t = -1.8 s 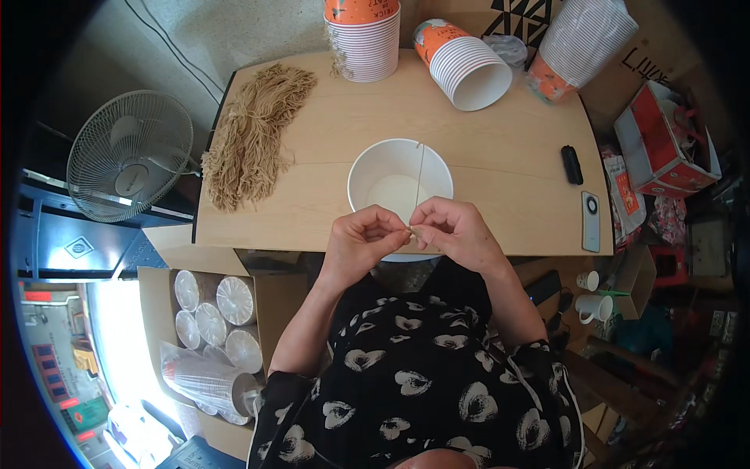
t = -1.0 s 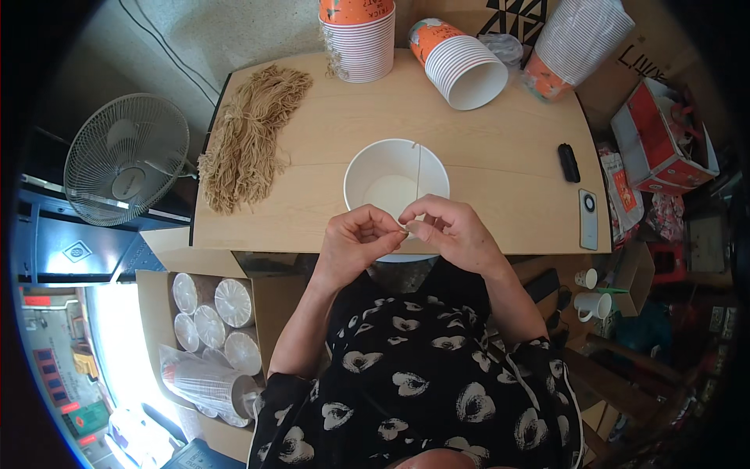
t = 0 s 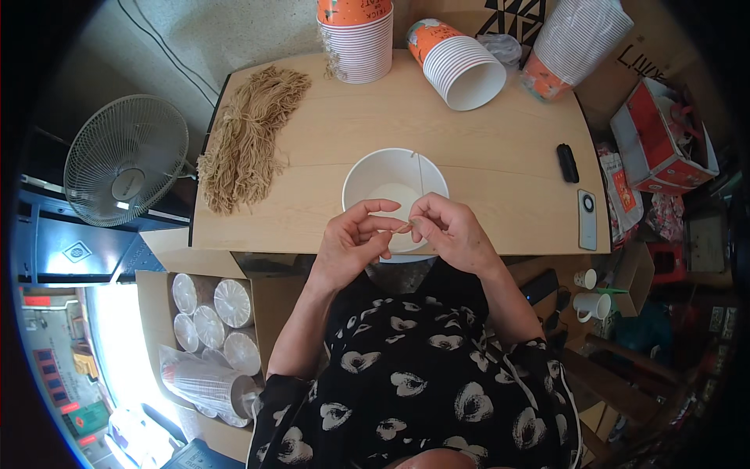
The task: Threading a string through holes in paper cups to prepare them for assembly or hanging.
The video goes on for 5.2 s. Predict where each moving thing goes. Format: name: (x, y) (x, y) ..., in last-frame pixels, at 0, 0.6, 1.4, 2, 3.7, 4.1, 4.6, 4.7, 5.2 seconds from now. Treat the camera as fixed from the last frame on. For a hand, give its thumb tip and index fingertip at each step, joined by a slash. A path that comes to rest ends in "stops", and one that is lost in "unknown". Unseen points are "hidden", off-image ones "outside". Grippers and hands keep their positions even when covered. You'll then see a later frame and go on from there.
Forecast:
orange paper bucket cup: (395, 192) (395, 192) (397, 199) outside outside outside stops
piece of twine string: (415, 216) (421, 223) (447, 214) hidden hidden hidden hidden hidden hidden
left hand: (389, 233)/(396, 211) (401, 234)/(402, 230) (379, 255)/(412, 241) outside outside (374, 220)/(379, 209) (349, 290)/(354, 276) (339, 291)/(343, 276) (309, 232)/(300, 246)
right hand: (416, 221)/(415, 225) (422, 226)/(426, 221) (482, 197)/(478, 191) (504, 209)/(500, 208) (492, 209)/(490, 207) (489, 207)/(488, 206) (477, 211)/(479, 213) (474, 211)/(478, 213) (470, 210)/(476, 213)

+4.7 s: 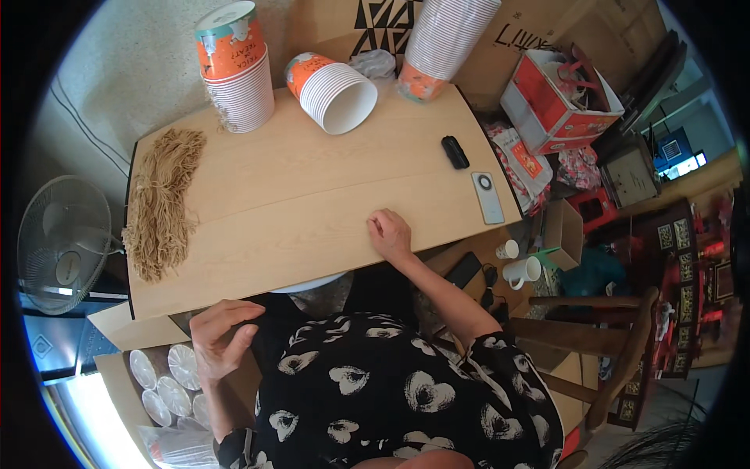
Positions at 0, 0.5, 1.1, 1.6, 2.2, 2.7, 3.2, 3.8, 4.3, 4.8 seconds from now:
orange paper bucket cup: (349, 107) (349, 107) (349, 107) (349, 107) (349, 107) (349, 107) (352, 106) (344, 108) (357, 138) (294, 188)
left hand: (259, 322)/(259, 309) (230, 280)/(225, 295) (229, 272)/(228, 287) (232, 272)/(230, 286) (228, 273)/(229, 287) (228, 273)/(229, 286) (256, 216)/(253, 223) (319, 110)/(314, 105) (293, 130)/(291, 124) (203, 214)/(195, 216)
right hand: (371, 221)/(375, 222) (366, 222)/(373, 223) (364, 218)/(371, 217) (367, 216)/(374, 218) (370, 215)/(379, 220) (370, 213)/(379, 218) (346, 90)/(338, 95) (324, 104)/(318, 111) (355, 152)/(356, 150) (288, 228)/(283, 218)

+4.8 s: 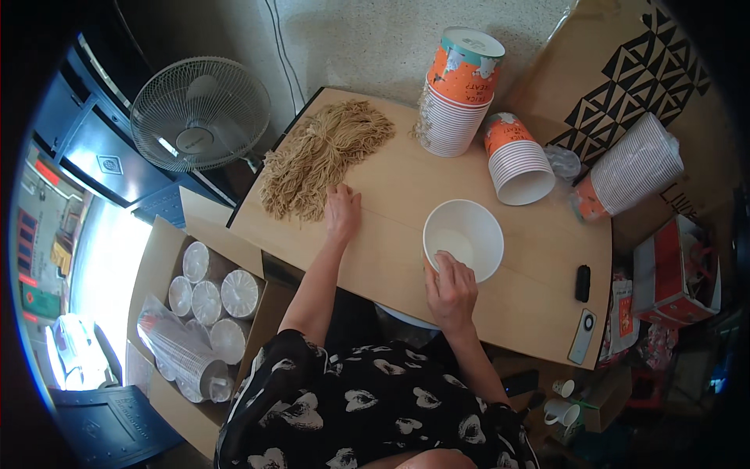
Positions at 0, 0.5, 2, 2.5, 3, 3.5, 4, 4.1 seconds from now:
orange paper bucket cup: (463, 240) (463, 244) (463, 244) (463, 244) (455, 251) stops
piece of twine string: hidden hidden (435, 323) (463, 311) (465, 293) (460, 291) (475, 301) (478, 297)
left hand: (356, 194)/(348, 191) (402, 317)/(404, 313) (433, 310)/(423, 324) (454, 287)/(453, 277) (453, 281)/(453, 274) (455, 295)/(458, 288) (462, 300)/(470, 293) (464, 300)/(471, 293)
right hand: (436, 269)/(439, 259) (413, 305)/(409, 292) (440, 326)/(440, 327) (463, 314)/(463, 314) (463, 294)/(466, 295) (462, 293)/(464, 295) (472, 302)/(481, 294) (476, 300)/(485, 290)

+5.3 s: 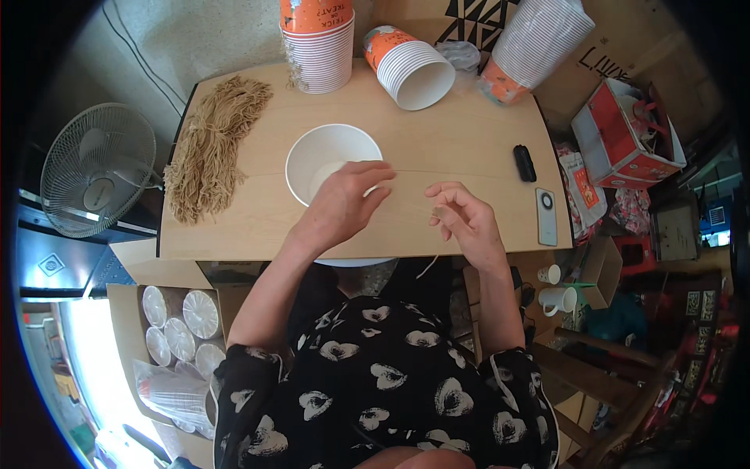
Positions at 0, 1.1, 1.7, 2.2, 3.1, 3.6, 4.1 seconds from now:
piece of twine string: (432, 215) (442, 208) (437, 207) (433, 200) (413, 204) (402, 209) (403, 211)
left hand: (393, 193)/(393, 175) (431, 200)/(426, 217) (422, 205)/(423, 213) (413, 212)/(421, 205) (402, 209)/(403, 202) (393, 206)/(396, 202) (396, 213)/(398, 206)
right hand: (440, 206)/(435, 207) (448, 207)/(446, 208) (446, 206)/(446, 206) (439, 198)/(437, 201) (417, 201)/(414, 204) (412, 217)/(416, 207) (411, 215)/(412, 212)

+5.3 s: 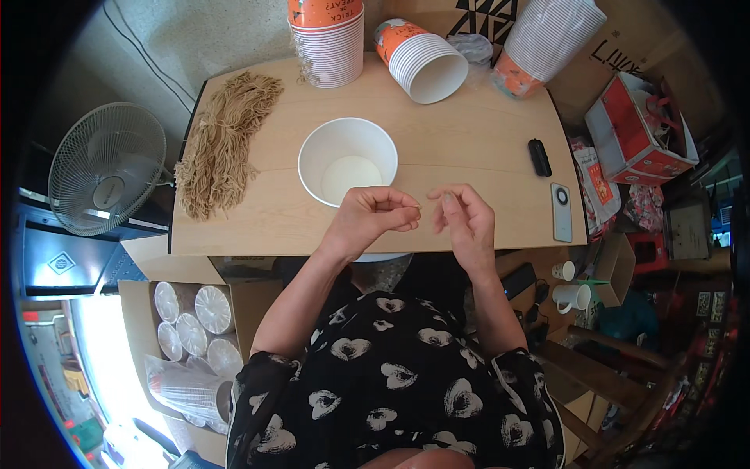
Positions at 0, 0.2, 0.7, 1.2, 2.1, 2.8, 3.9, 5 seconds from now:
orange paper bucket cup: (348, 162) (348, 162) (348, 162) (348, 162) (348, 162) (348, 162) (346, 164) (330, 166)
piece of twine string: (420, 211) (420, 212) (417, 213) (413, 215) (414, 210) (425, 207) (461, 208) (432, 230)
left hand: (412, 212)/(414, 207) (411, 213)/(413, 206) (408, 217)/(405, 212) (407, 221)/(403, 217) (405, 219)/(404, 209) (403, 216)/(412, 189) (380, 209)/(379, 203) (425, 240)/(422, 235)
right hand: (442, 195)/(434, 197) (435, 196)/(429, 194) (421, 213)/(415, 207) (417, 214)/(415, 212) (419, 206)/(417, 210) (431, 199)/(431, 204) (565, 222)/(559, 221) (466, 193)/(458, 189)

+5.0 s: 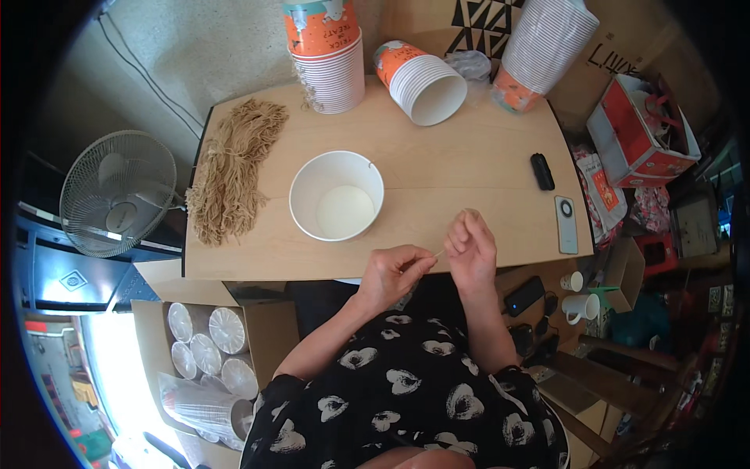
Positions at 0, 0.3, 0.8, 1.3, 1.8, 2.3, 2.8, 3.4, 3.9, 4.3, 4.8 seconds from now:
orange paper bucket cup: (336, 196) (336, 196) (336, 196) (338, 208) (342, 210) (339, 211) (340, 214) (351, 219) (338, 221) stops
piece of twine string: (437, 253) (412, 263) (408, 215) (380, 212) (356, 223) (351, 225) (359, 228) (363, 249) (352, 194) (355, 237) (372, 228)
left hand: (430, 263)/(428, 258) (412, 274)/(412, 270) (354, 261)/(355, 247) (329, 229)/(327, 220) (331, 226)/(330, 215) (338, 226)/(336, 221) (348, 232)/(349, 224) (367, 253)/(368, 245) (357, 238)/(361, 229) (355, 235)/(363, 237) (365, 237)/(372, 240)
right hand: (468, 216)/(460, 213) (424, 255)/(414, 245) (439, 240)/(437, 241) (391, 215)/(396, 211) (360, 229)/(366, 230) (357, 232)/(363, 232) (361, 233)/(368, 233) (426, 216)/(416, 200) (376, 240)/(350, 240) (374, 210)/(358, 199) (384, 238)/(381, 228)

